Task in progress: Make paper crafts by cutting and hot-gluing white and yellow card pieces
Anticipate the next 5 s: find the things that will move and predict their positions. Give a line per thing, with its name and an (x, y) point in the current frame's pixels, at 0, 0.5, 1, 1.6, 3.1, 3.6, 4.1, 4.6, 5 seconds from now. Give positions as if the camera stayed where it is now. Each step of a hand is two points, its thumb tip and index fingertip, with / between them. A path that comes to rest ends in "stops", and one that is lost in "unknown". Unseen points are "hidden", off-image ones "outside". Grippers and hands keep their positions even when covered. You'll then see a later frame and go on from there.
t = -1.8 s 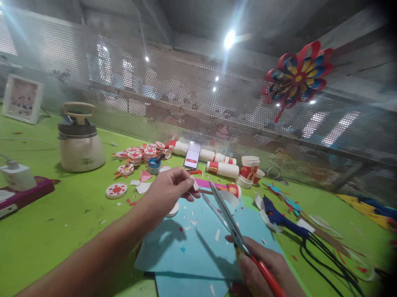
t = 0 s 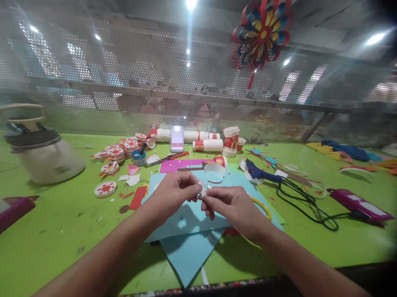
right hand: (203, 199)/(204, 211) (205, 198)/(203, 204) (206, 199)/(205, 203) (205, 199)/(204, 206) (207, 198)/(206, 202) (208, 198)/(206, 203) (208, 198)/(207, 208) stops

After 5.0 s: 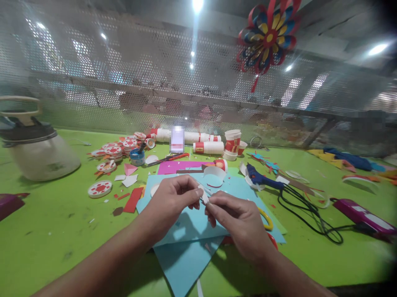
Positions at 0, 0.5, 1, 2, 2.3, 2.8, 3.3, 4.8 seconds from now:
small white card piece: (205, 197) (208, 197) (204, 192) (205, 202) (202, 196) (202, 201) (202, 200) (192, 188)
left hand: (205, 192)/(202, 199) (210, 191)/(205, 201) (203, 186)/(199, 197) (210, 195)/(202, 199) (207, 195)/(204, 191) (208, 194)/(201, 194) (207, 193)/(199, 195) (195, 187)/(193, 188)
right hand: (208, 205)/(207, 216) (212, 207)/(211, 213) (213, 210)/(213, 216) (243, 171)/(245, 178) (239, 183)/(239, 180) (223, 195)/(224, 189) (216, 192)/(218, 184) (199, 189)/(192, 193)

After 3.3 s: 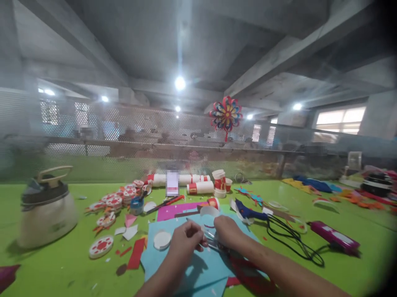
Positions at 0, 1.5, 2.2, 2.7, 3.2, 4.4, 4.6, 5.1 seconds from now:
small white card piece: (204, 238) (193, 230) (193, 233) (193, 234) (190, 235) (205, 246) (203, 235) (202, 233)
left hand: (207, 230)/(201, 234) (196, 228)/(195, 230) (197, 226)/(196, 231) (197, 227)/(196, 232) (192, 227)/(191, 232) (210, 230)/(208, 242) (208, 226)/(208, 237) (207, 226)/(206, 233)
right hand: (214, 232)/(215, 224) (200, 230)/(194, 235) (197, 230)/(192, 234) (196, 232)/(191, 237) (191, 245)/(187, 229) (202, 254)/(195, 231) (201, 251)/(198, 228) (203, 232)/(201, 230)

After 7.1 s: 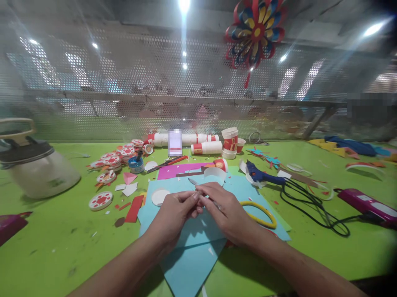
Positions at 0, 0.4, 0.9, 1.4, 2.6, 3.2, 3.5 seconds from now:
left hand: (204, 193)/(207, 205) (198, 189)/(201, 193) (204, 196)/(206, 199) (202, 192)/(212, 194) (207, 196)/(212, 204) (202, 189)/(207, 201) (207, 196)/(205, 202)
right hand: (204, 198)/(194, 192) (199, 203)/(195, 184) (198, 204)/(196, 198) (200, 204)/(197, 193) (203, 206)/(200, 191) (205, 201)/(200, 189) (205, 200)/(199, 190)

